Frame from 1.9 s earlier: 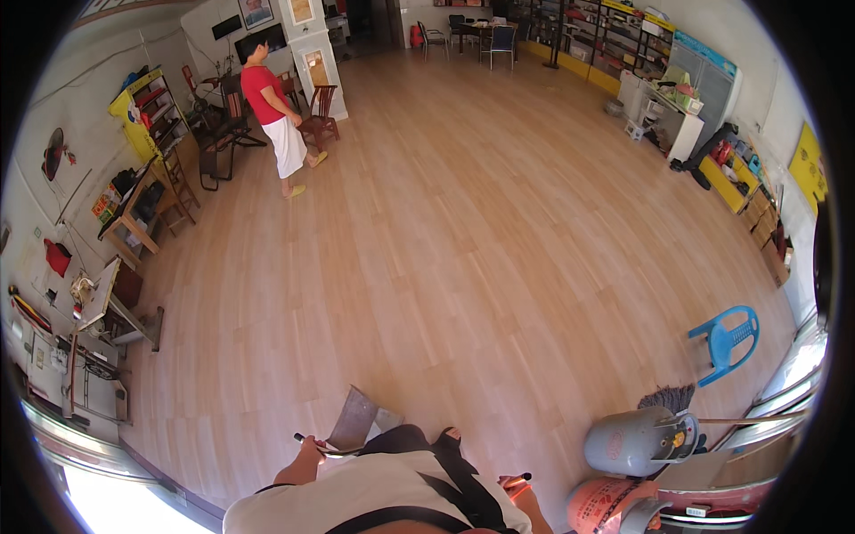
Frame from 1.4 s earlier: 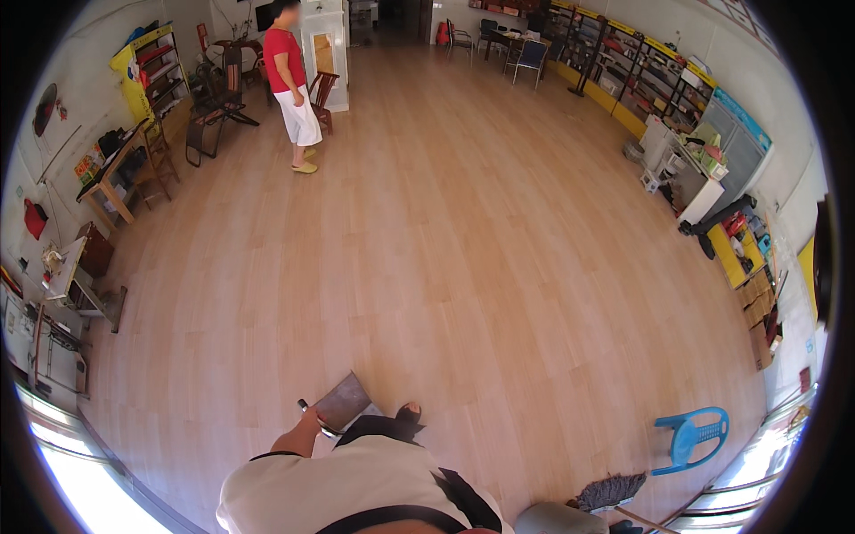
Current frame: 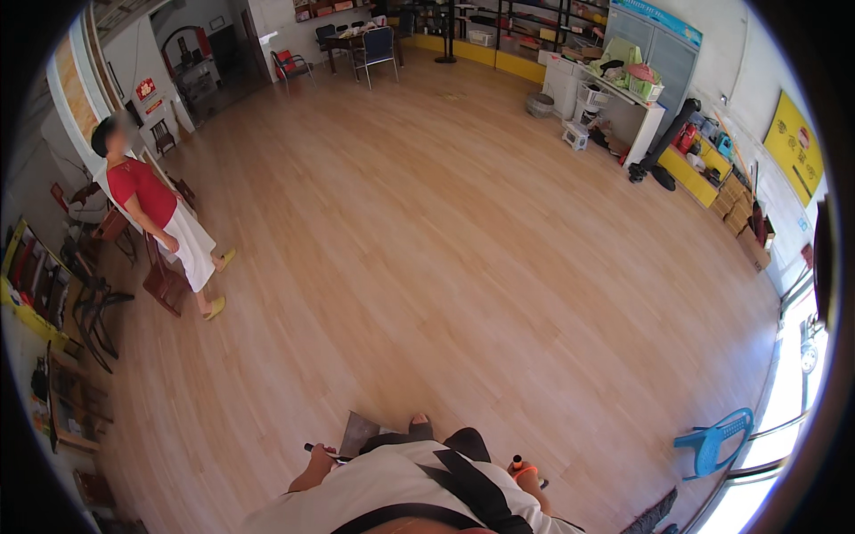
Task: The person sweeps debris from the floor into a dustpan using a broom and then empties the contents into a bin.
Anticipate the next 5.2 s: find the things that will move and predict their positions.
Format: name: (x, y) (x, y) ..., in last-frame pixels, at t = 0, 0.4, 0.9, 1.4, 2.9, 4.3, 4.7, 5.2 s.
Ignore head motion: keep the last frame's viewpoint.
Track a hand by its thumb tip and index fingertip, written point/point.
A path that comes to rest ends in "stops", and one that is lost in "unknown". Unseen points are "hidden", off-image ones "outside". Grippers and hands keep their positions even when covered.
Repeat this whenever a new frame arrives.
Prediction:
long-handled metal dustpan: (361, 434) (363, 363) (379, 288) (394, 222) (420, 121) (431, 76) (435, 69) (438, 69)
orange-handled broom: (518, 466) (516, 405) (524, 294) (510, 263) (499, 136) (482, 77) (472, 68) (471, 72)
left hand: (320, 445)/(321, 448) (328, 384)/(328, 386) (347, 303)/(349, 305) (363, 215)/(365, 216) (400, 118)/(402, 118) (424, 74)/(425, 76) (430, 68)/(428, 69) (433, 68)/(431, 69)
right hand: (516, 462)/(517, 462) (518, 406)/(518, 404) (526, 290)/(526, 290) (508, 262)/(510, 261) (499, 136)/(500, 135) (479, 77)/(481, 76) stops

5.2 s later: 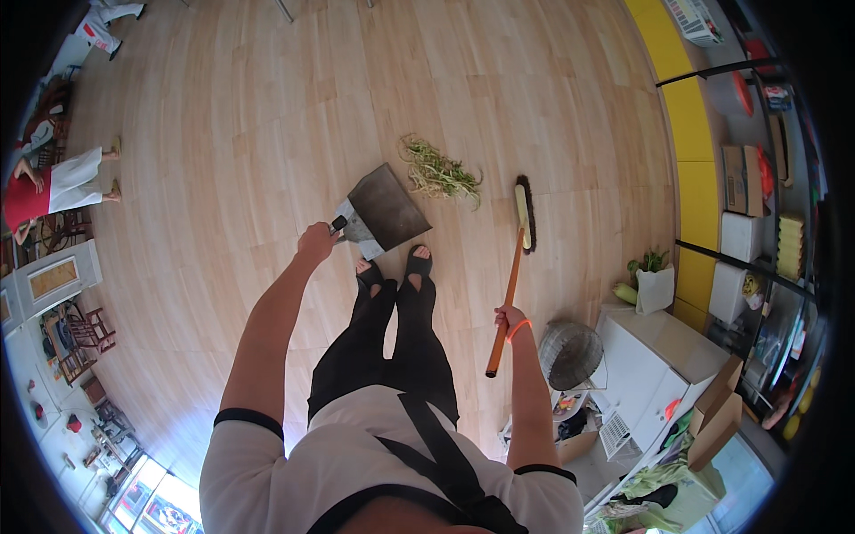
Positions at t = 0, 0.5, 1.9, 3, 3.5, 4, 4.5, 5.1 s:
long-handled metal dustpan: (378, 214) (379, 205) (357, 198) (351, 203) (345, 207) (338, 204) (329, 218) (308, 219)
orange-handled broom: (516, 260) (547, 232) (477, 175) (455, 257) (469, 237) (435, 299) (475, 320) (380, 258)
pile of green vegetable scraps: (440, 171) (440, 171) (410, 185) (397, 203) (391, 206) (365, 208) (387, 214) (378, 216)
left hand: (338, 235)/(327, 238) (358, 226)/(345, 224) (358, 222)/(354, 222) (351, 226)/(344, 227) (350, 230)/(348, 229) (351, 227)/(349, 225) (320, 229)/(319, 227) (311, 238)/(311, 235)
right hand: (500, 308)/(501, 310) (531, 287)/(533, 290) (483, 230)/(494, 223) (469, 334)/(475, 329) (484, 310)/(491, 303) (464, 373)/(473, 365) (462, 357)/(468, 364) (392, 281)/(398, 289)

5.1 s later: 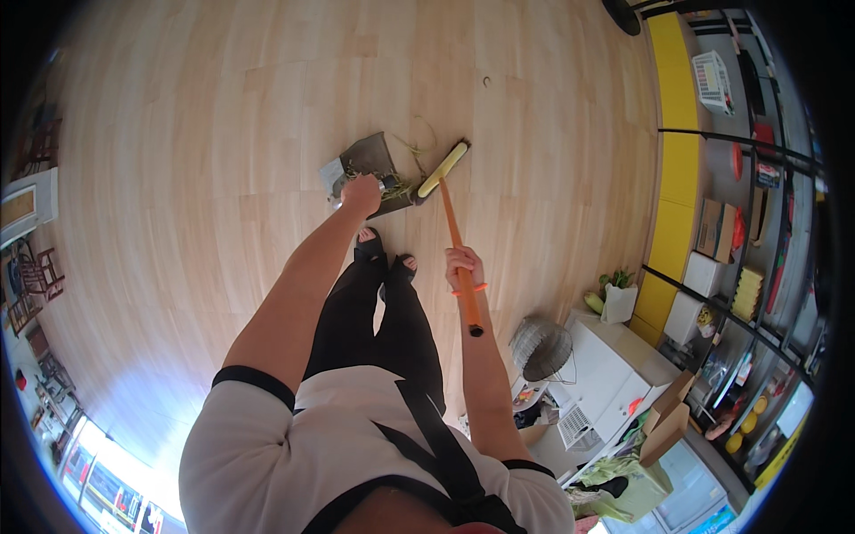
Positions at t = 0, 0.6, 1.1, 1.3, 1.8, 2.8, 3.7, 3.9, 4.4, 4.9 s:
long-handled metal dustpan: (371, 171) (363, 166) (362, 166) (362, 167) (366, 164) (317, 187) (351, 218) (359, 243) (369, 291) (369, 306)
orange-handled broom: (453, 224) (494, 197) (457, 253) (493, 224) (429, 258) (492, 251) (505, 121) (483, 162) (495, 241) (526, 211)
pile of green vegetable scraps: (391, 184) (392, 169) (387, 180) (385, 178) (363, 184) (325, 195) (361, 225) (369, 251) (381, 297) (384, 310)
left hand: (372, 190)/(369, 189) (379, 192)/(373, 189) (378, 192)/(374, 189) (374, 193)/(373, 189) (376, 188)/(372, 186) (244, 289)/(241, 292) (306, 317)/(301, 325) (316, 336)/(310, 347) (343, 368)/(338, 377) (362, 358)/(357, 366)
right hand: (462, 248)/(466, 255) (484, 245)/(486, 250) (484, 326)/(488, 318) (498, 289)/(503, 284) (459, 328)/(462, 320) (511, 314)/(518, 313) (506, 165)/(508, 164) (497, 214)/(500, 210) (534, 287)/(534, 278) (525, 247)/(532, 248)

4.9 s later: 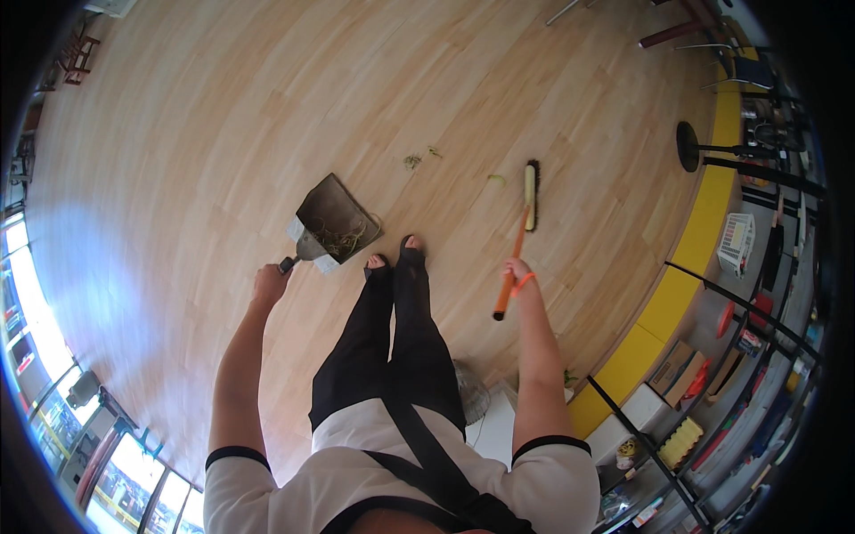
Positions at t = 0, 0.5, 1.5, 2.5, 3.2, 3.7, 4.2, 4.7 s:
long-handled metal dustpan: (331, 226) (323, 227) (310, 226) (306, 227) (323, 223) (315, 231) (312, 233) (308, 236)
orange-handled broom: (522, 230) (473, 229) (448, 188) (471, 181) (452, 171) (493, 204) (419, 260) (436, 212)
pile of green vegetable scraps: (342, 239) (335, 238) (324, 239) (315, 237) (334, 235) (326, 247) stops
left hand: (292, 270)/(281, 277) (302, 259)/(294, 261) (302, 256)/(301, 259) (299, 254)/(299, 259) (296, 257)/(296, 256) (300, 259)/(302, 261) (300, 253)/(301, 255) (304, 251)/(305, 253)
right hand: (503, 263)/(510, 267) (497, 276)/(505, 286) (477, 249)/(486, 253) (525, 217)/(527, 212) (473, 220)/(479, 212) (524, 265)/(530, 269) (453, 321)/(456, 311) (455, 279)/(460, 269)

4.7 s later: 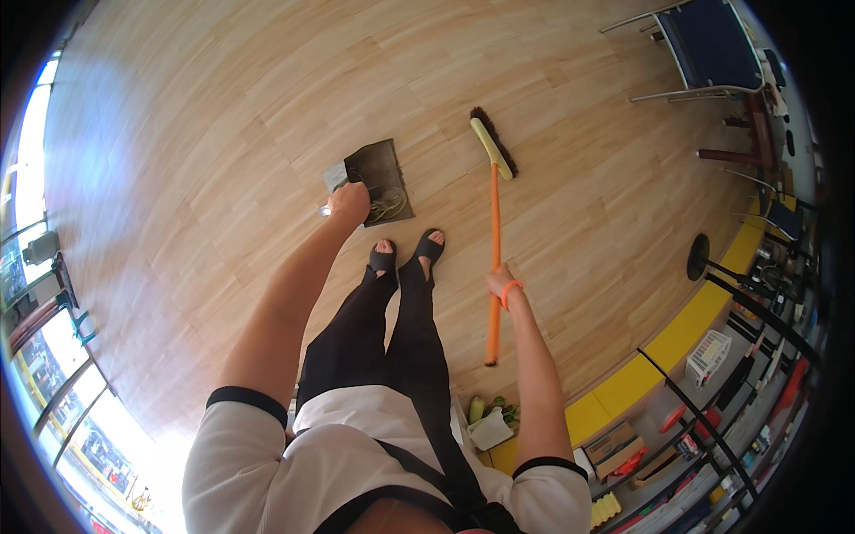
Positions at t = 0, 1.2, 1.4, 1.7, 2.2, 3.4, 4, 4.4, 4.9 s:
long-handled metal dustpan: (370, 184) (321, 213) (314, 215) (294, 232) (284, 249) (264, 287) (244, 297) (235, 314) (233, 324)
orange-handled broom: (496, 216) (409, 272) (447, 216) (408, 230) (416, 269) (401, 296) (355, 259) (317, 337) (300, 245)
pile of green vegetable scraps: (382, 204) (327, 230) (329, 229) (306, 243) (297, 258) (275, 296) (257, 304) (247, 324) (243, 330)
left hand: (359, 198)/(357, 200) (297, 234)/(295, 235) (291, 238)/(292, 240) (269, 261)/(271, 261) (266, 271)/(268, 271) (243, 302)/(245, 299) (236, 317)/(238, 316) (229, 330)/(232, 328) (229, 360)/(231, 360)
right hand: (489, 284)/(495, 276) (468, 326)/(470, 324) (474, 270)/(477, 269) (414, 280)/(421, 271) (453, 330)/(458, 325) (407, 355)/(410, 351) (379, 314)/(385, 306) (352, 376)/(356, 368) (324, 289)/(329, 278)

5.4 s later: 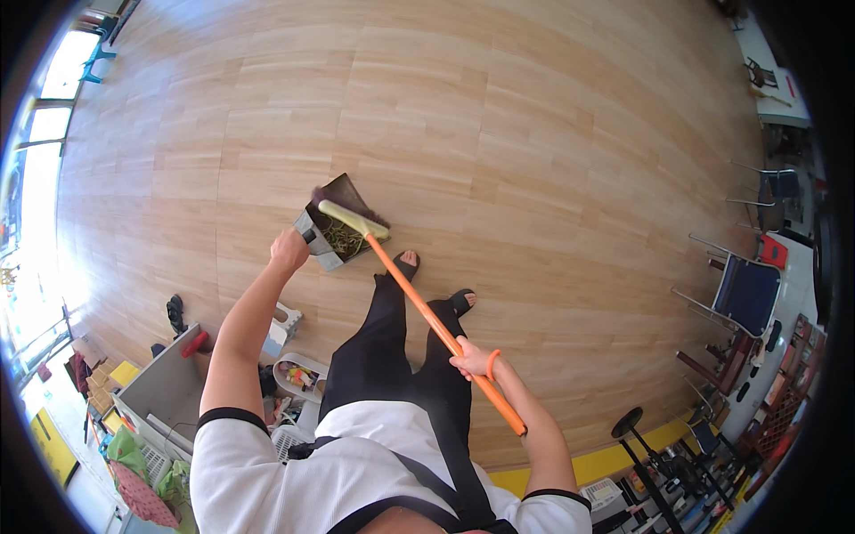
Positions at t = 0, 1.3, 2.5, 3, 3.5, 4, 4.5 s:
long-handled metal dustpan: (335, 224) (326, 227) (303, 222) (302, 227) (313, 250) (308, 275) (308, 275)
orange-handled broom: (412, 294) (495, 186) (397, 306) (385, 306) (436, 336) (456, 319) (464, 299)
pile of green vegetable scraps: (342, 238) (334, 241) (322, 249) (320, 254) (319, 268) (318, 293) (318, 293)
left hand: (297, 244)/(298, 246) (296, 244)/(297, 244) (304, 241)/(306, 240) (302, 245)/(303, 244) (302, 254)/(285, 232) (290, 374)/(292, 369) (337, 366)/(341, 354)
right hand: (455, 358)/(459, 348) (501, 238)/(506, 232) (431, 382)/(437, 369) (402, 363)/(408, 354) (437, 393)/(442, 387) (443, 340)/(446, 344) (464, 325)/(466, 329)

